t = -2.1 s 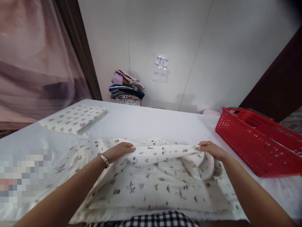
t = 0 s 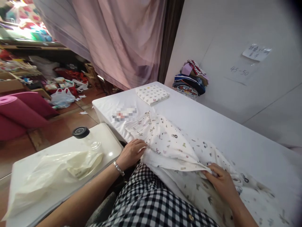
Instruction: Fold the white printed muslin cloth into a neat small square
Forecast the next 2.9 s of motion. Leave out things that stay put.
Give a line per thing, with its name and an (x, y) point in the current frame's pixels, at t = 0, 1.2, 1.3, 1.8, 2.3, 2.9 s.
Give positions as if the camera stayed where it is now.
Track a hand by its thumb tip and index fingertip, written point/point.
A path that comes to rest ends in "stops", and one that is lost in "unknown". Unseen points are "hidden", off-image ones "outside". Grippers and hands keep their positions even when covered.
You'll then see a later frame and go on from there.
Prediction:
left hand: (146, 149)/(149, 148) (149, 133)/(147, 136) (148, 133)/(146, 138) (145, 153)/(147, 138) (141, 152)/(146, 140) (139, 152)/(147, 142)

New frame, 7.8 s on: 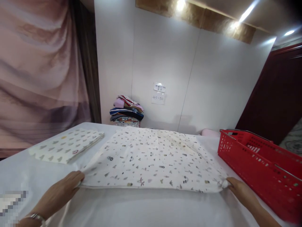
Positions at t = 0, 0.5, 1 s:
large white printed muslin cloth: (153, 159) (152, 168) (150, 168)
right hand: (229, 185)/(225, 184) (241, 210)/(234, 194) (251, 216)/(240, 207)

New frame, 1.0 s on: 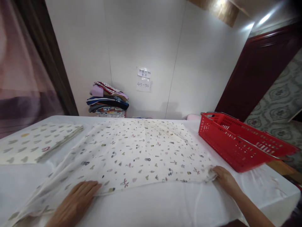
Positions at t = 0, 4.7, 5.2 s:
large white printed muslin cloth: (137, 154) (142, 161) (139, 152)
left hand: (94, 194)/(104, 186) (46, 213)/(48, 202) (35, 211)/(30, 209)

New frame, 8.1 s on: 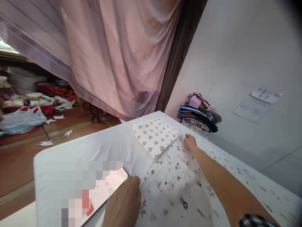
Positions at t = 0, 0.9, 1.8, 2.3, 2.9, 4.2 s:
large white printed muslin cloth: (208, 180) (224, 194) (230, 200) outside outside hidden
left hand: (134, 188)/(137, 192) (136, 189)/(137, 193) (134, 189)/(134, 193) (134, 185)/(135, 186) (135, 183)/(135, 184) outside
right hand: (185, 138)/(184, 135) (173, 150)/(169, 149) (170, 148)/(168, 148) outside unknown

